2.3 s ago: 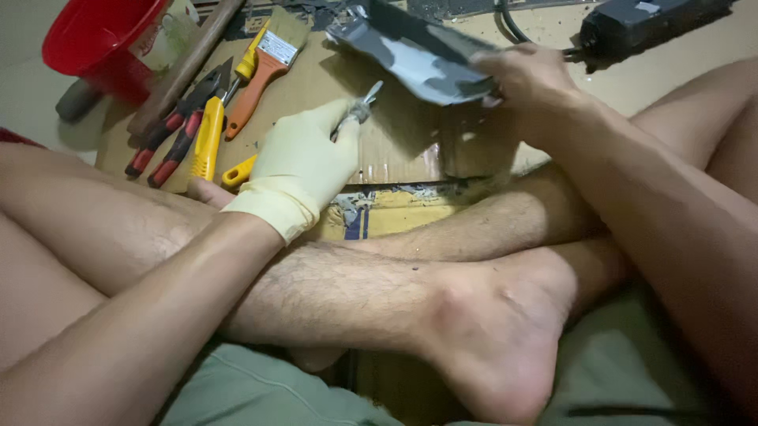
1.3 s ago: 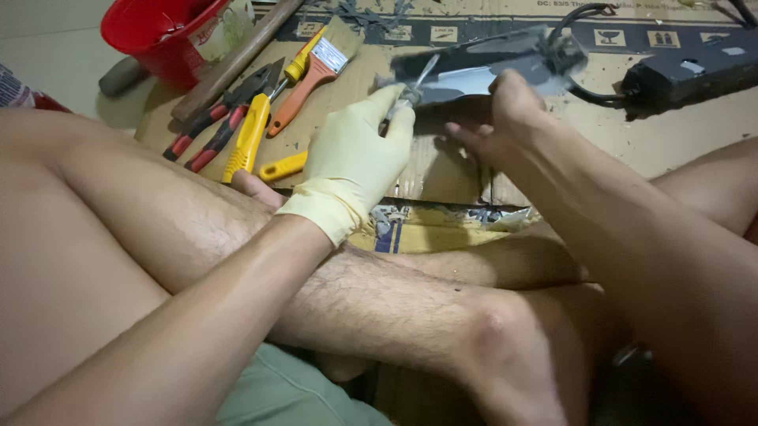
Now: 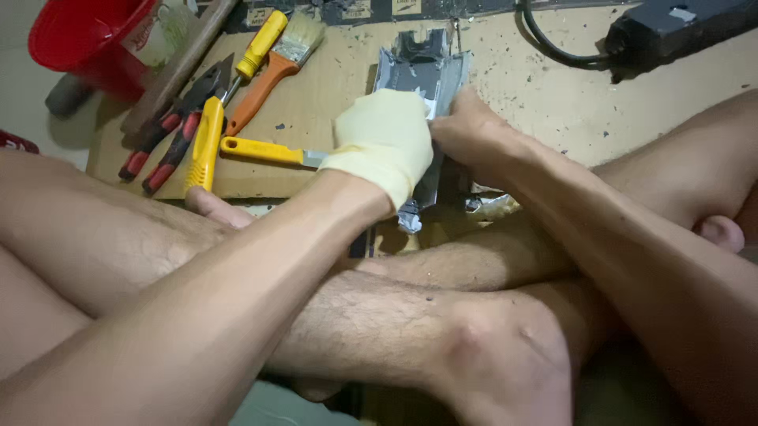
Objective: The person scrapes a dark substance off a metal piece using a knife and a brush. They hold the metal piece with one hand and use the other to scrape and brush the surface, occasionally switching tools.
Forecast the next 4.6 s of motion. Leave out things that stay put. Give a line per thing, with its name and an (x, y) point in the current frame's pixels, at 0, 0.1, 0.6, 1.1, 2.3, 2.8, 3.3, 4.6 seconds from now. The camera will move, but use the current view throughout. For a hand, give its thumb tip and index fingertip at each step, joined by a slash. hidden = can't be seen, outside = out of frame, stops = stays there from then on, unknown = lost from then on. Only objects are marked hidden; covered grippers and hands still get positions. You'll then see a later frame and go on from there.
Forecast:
gray coated metal channel piece: (424, 112) (432, 112) (432, 77) (425, 157) (430, 77) (419, 148) (426, 148) (420, 131)
left hand: (414, 123)/(414, 131) (416, 109)/(418, 116) (417, 113)/(425, 121) (418, 81)/(427, 85) (413, 116)/(419, 110) (416, 100)/(415, 91) (408, 86)/(419, 83) (404, 37)/(418, 55)
right hand: (430, 128)/(434, 135) (434, 127)/(440, 136) (443, 119)/(434, 120) (433, 123)/(430, 126) (422, 115)/(445, 129) (430, 125)/(432, 116) (425, 115)/(437, 115) (419, 110)/(435, 119)

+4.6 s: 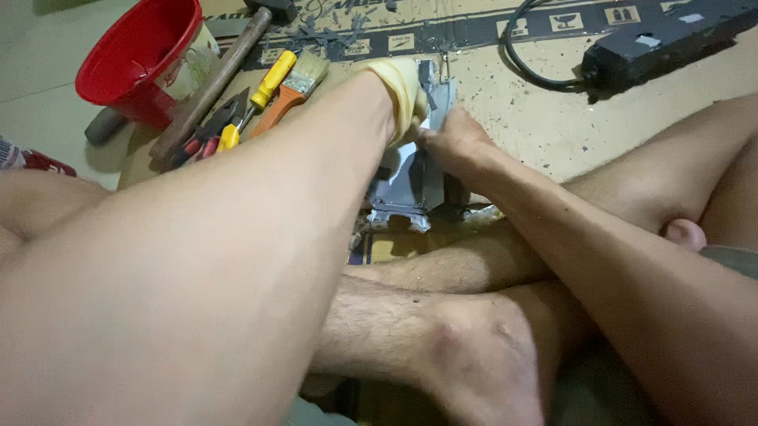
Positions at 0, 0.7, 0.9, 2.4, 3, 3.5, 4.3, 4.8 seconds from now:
gray coated metal channel piece: (415, 154) (439, 121) (446, 123) (447, 158) (447, 156) (451, 152) (444, 157) (449, 159)
screwdriver with amber handle and gray wrap: hidden (328, 147) (324, 138) hidden (332, 186) hidden hidden hidden
left hand: (399, 72)/(410, 87) (330, 158)/(334, 168) (320, 150)/(328, 166) (319, 168)/(300, 180) (327, 183)/(326, 192) (357, 182)/(350, 185) (338, 197)/(319, 191) (369, 183)/(349, 185)
right hand: (413, 135)/(428, 143) (398, 101)/(412, 70) (375, 144)/(396, 118) (379, 219)/(382, 131) (371, 219)/(385, 136) stops

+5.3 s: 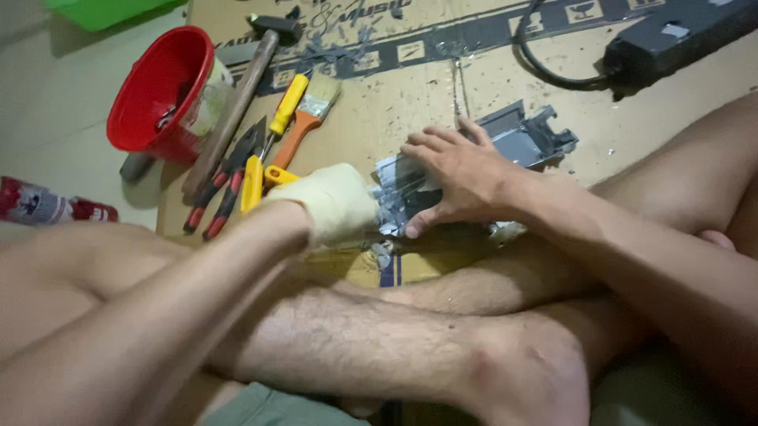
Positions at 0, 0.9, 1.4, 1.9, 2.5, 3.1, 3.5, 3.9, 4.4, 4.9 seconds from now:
gray coated metal channel piece: (471, 168) (472, 166) (471, 166) (464, 178) (461, 137) (445, 125) (437, 133) (434, 136) (432, 135) (426, 132)
screwdriver with amber handle and gray wrap: hidden (358, 221) (355, 220) (350, 215) (354, 216) (371, 223) (383, 228) (396, 234) hidden hidden
left hand: (380, 221)/(369, 219) (352, 223)/(353, 233) (357, 227)/(369, 212) (356, 212)/(359, 211) (361, 214)/(368, 211) (386, 201)/(389, 206) (387, 229)/(387, 229) (376, 244)/(378, 241) (378, 237)/(381, 236) (396, 234)/(398, 239)
right hand: (399, 242)/(403, 151) (403, 217)/(402, 206) (411, 207)/(410, 192) (438, 161)/(440, 177) (456, 177)/(477, 189) (469, 158)/(480, 142) (457, 158)/(479, 144) (424, 183)/(475, 140) (420, 184)/(470, 141) (422, 184)/(463, 142)

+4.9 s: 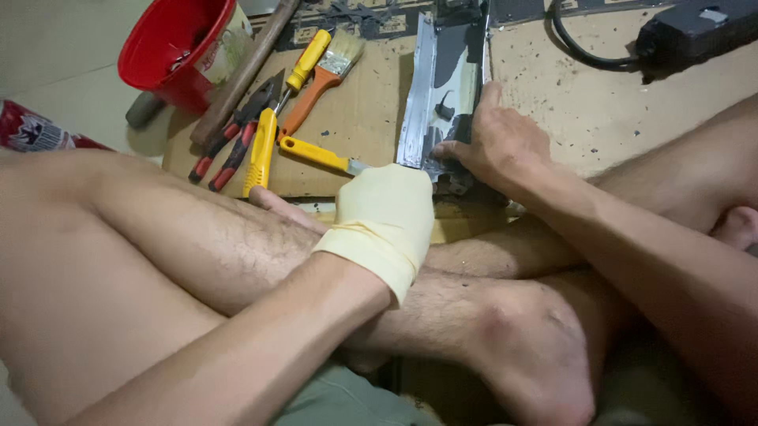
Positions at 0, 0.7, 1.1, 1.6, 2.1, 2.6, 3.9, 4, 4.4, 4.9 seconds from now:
gray coated metal channel piece: (448, 92) (458, 80) (463, 80) (500, 66) (511, 65) (505, 68) stops
screwdriver with amber handle and gray wrap: hidden (336, 120) (343, 101) stops
yellow-handled knife: (347, 164) (347, 164) (364, 164) (376, 144) (413, 138) (415, 139) (411, 135) (416, 136) (420, 139) (414, 134)
left hand: (407, 195)/(407, 202) (328, 128)/(341, 120) (347, 174)/(353, 160) (377, 155)/(379, 152) (412, 129)/(392, 140) (417, 139)/(405, 149) (412, 137)/(399, 144) (415, 139)/(401, 144) (418, 140)/(406, 145) (412, 136)/(400, 144)
right hand: (438, 147)/(484, 107) (492, 114)/(501, 106) (481, 125)/(493, 117) (481, 118)/(494, 118) (494, 117)/(520, 113) (497, 124)/(519, 114) (496, 129)/(516, 119) (497, 125)/(517, 115) (495, 122)/(521, 109) (498, 120)/(519, 108)

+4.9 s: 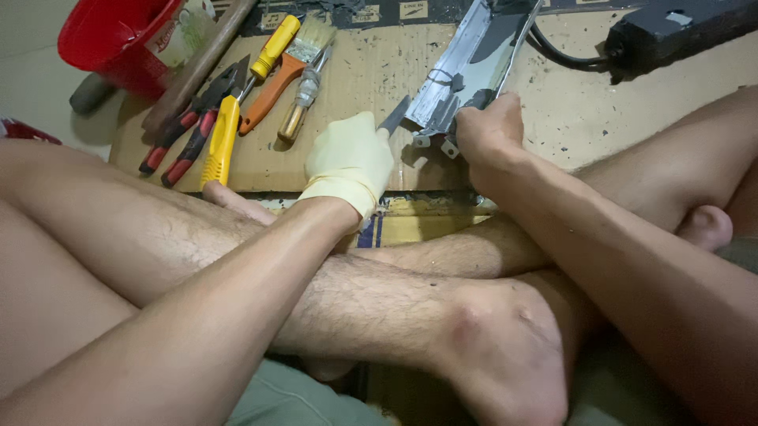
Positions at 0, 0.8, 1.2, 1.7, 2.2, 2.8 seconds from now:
gray coated metal channel piece: (475, 64) (471, 64) (471, 66) (466, 65) (463, 63) (456, 61)
yellow-handled knife: (384, 128) (382, 125) (376, 127) (355, 113) (356, 111) (352, 121)
left hand: (382, 130)/(370, 138) (382, 126)/(372, 137) (376, 129)/(368, 136) (362, 107)/(385, 108) (347, 118)/(372, 116) (364, 122)/(381, 118)
right hand: (470, 117)/(490, 105) (465, 122)/(486, 116) (466, 116)/(488, 108) (470, 116)/(480, 107) (469, 114)/(476, 103) (462, 110)/(466, 96)

